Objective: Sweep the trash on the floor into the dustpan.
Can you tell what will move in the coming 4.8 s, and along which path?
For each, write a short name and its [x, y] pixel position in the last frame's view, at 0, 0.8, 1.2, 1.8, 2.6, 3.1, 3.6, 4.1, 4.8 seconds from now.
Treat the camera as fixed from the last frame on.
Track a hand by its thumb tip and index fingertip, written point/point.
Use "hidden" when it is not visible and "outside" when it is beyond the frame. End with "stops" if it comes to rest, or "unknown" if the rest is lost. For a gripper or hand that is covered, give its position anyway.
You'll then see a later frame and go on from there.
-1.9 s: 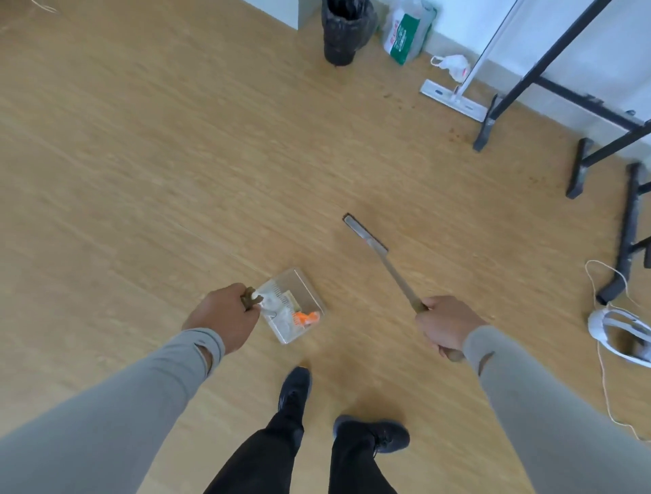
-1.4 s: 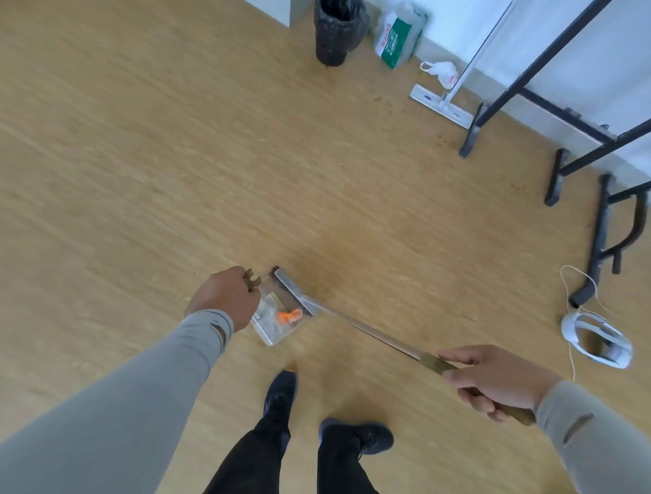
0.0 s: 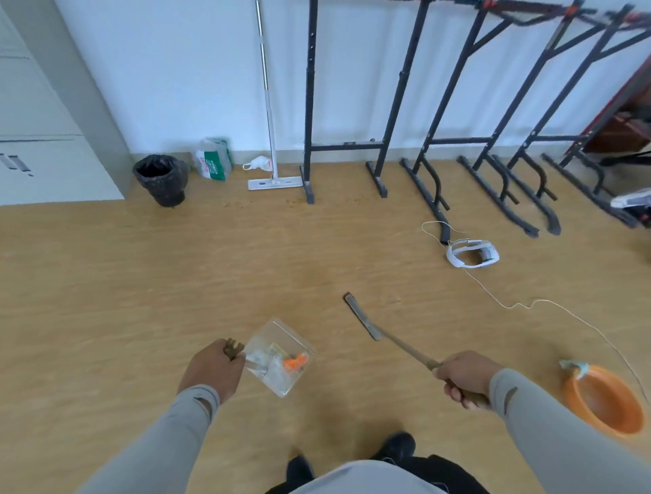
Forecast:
broom with brown grip: [392, 338] [424, 304] [450, 271] [439, 277] [508, 276] [459, 293] [456, 248] [411, 259] [339, 181]
clear long-handled dustpan: [275, 356] [351, 296] [372, 275] [381, 269] [411, 265] [407, 265] [387, 256] [375, 253] [292, 206]
orange and white trash scraps: [284, 363] [355, 305] [377, 283] [385, 278] [413, 271] [413, 271] [392, 259] [378, 254] [297, 202]
left hand: [239, 351]/[234, 361] [319, 294]/[315, 300] [343, 273]/[337, 277] [362, 264]/[359, 266] [397, 257]/[393, 258] [395, 253]/[388, 255] [367, 251]/[365, 254] [367, 244]/[364, 249] [247, 185]/[254, 207]
right hand: [439, 376]/[441, 388] [462, 336]/[460, 344] [479, 293]/[478, 302] [461, 309]/[459, 316] [526, 300]/[523, 307] [522, 321]/[509, 321] [490, 270]/[483, 272] [452, 272]/[443, 274] [373, 197]/[374, 202]

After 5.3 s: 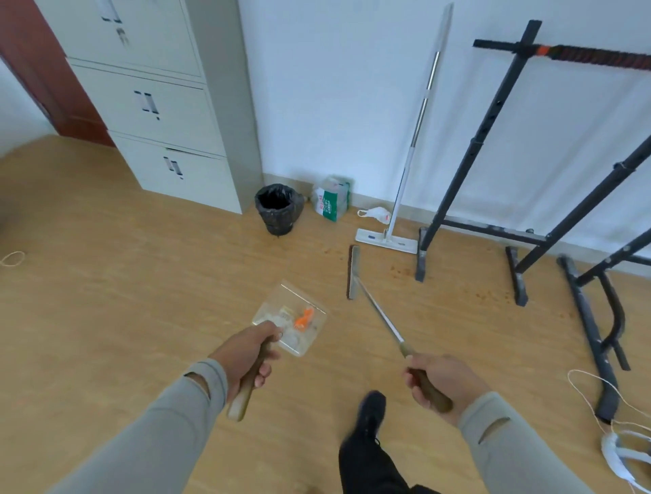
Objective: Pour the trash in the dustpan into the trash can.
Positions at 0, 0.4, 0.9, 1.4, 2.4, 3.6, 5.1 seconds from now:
broom with brown grip: [381, 313] [369, 252] [359, 171] [314, 154] [308, 123] stops
clear long-handled dustpan: [289, 320] [296, 230] [293, 155] [253, 116] [270, 99] [267, 98] [273, 108]
orange and white trash scraps: [297, 320] [305, 230] [301, 159] [258, 121] [272, 102] [274, 107] hidden
left hand: [282, 332]/[280, 344] [265, 236]/[267, 251] [259, 171]/[261, 181] [233, 127]/[227, 138] [259, 120]/[253, 122] [262, 125]/[256, 128] [266, 135]/[261, 138]
right hand: [409, 366]/[404, 372] [384, 271]/[387, 277] [371, 220]/[370, 217] [327, 185]/[326, 180] [317, 148]/[317, 144] [309, 148]/[307, 144] [312, 149]/[310, 144]

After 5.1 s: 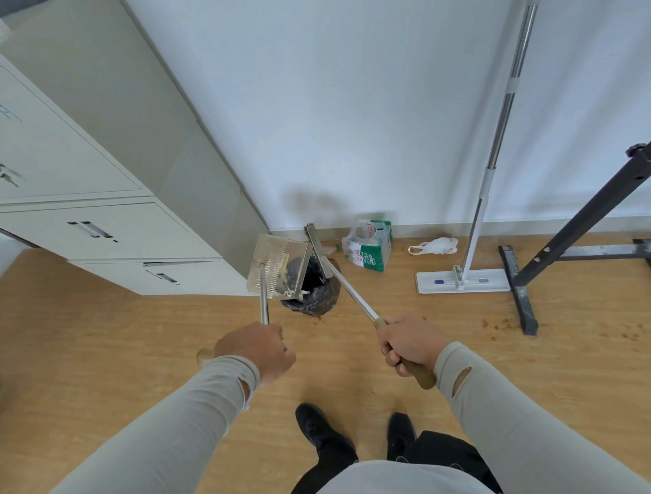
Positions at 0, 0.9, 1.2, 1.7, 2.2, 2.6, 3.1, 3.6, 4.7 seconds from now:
broom with brown grip: [353, 292] [360, 296] [359, 298] [356, 300] [359, 295] [361, 296] [361, 297] [361, 296] [420, 275]
clear long-handled dustpan: [277, 268] [287, 264] [285, 264] [282, 271] [282, 266] [282, 266] [286, 265] [285, 268] [330, 327]
left hand: [286, 342]/[276, 344] [286, 364]/[276, 359] [282, 372]/[273, 366] [283, 370]/[273, 365] [287, 361]/[276, 356] [288, 361]/[276, 355] [292, 361]/[280, 362] [274, 334]/[269, 348] [268, 247]/[267, 260]
right hand: [385, 346]/[380, 340] [388, 345]/[383, 339] [385, 348]/[381, 343] [385, 351]/[379, 344] [389, 346]/[385, 340] [391, 348]/[387, 343] [391, 349]/[388, 346] [391, 348]/[386, 342] [459, 289]/[431, 289]

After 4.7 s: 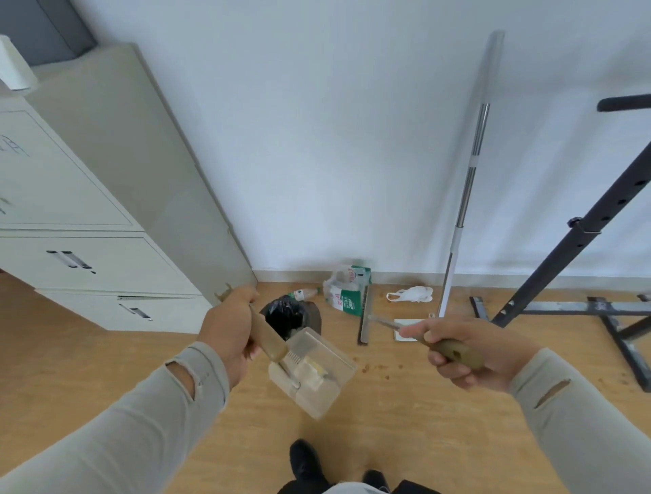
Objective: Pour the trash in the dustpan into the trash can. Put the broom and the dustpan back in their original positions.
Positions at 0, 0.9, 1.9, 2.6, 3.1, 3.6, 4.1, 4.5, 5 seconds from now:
broom with brown grip: [392, 324] [352, 292] [370, 258] [360, 250] [358, 246] [355, 245] [362, 241] [351, 246] [342, 241]
clear long-handled dustpan: [308, 371] [314, 334] [339, 297] [334, 288] [356, 300] [353, 291] [348, 286] [340, 290] [335, 287]
left hand: [256, 292]/[254, 304] [307, 319]/[308, 332] [349, 297]/[345, 305] [352, 296]/[350, 297] [353, 286]/[351, 295] [354, 293]/[350, 297] [351, 292]/[349, 295] [351, 293]/[349, 296] [353, 287]/[347, 289]
right hand: [425, 339]/[402, 338] [354, 249]/[363, 267] [380, 247]/[387, 254] [367, 238]/[364, 238] [363, 232]/[360, 232] [364, 234]/[361, 233] [368, 230]/[364, 227] [356, 241]/[352, 239] [349, 236]/[342, 236]

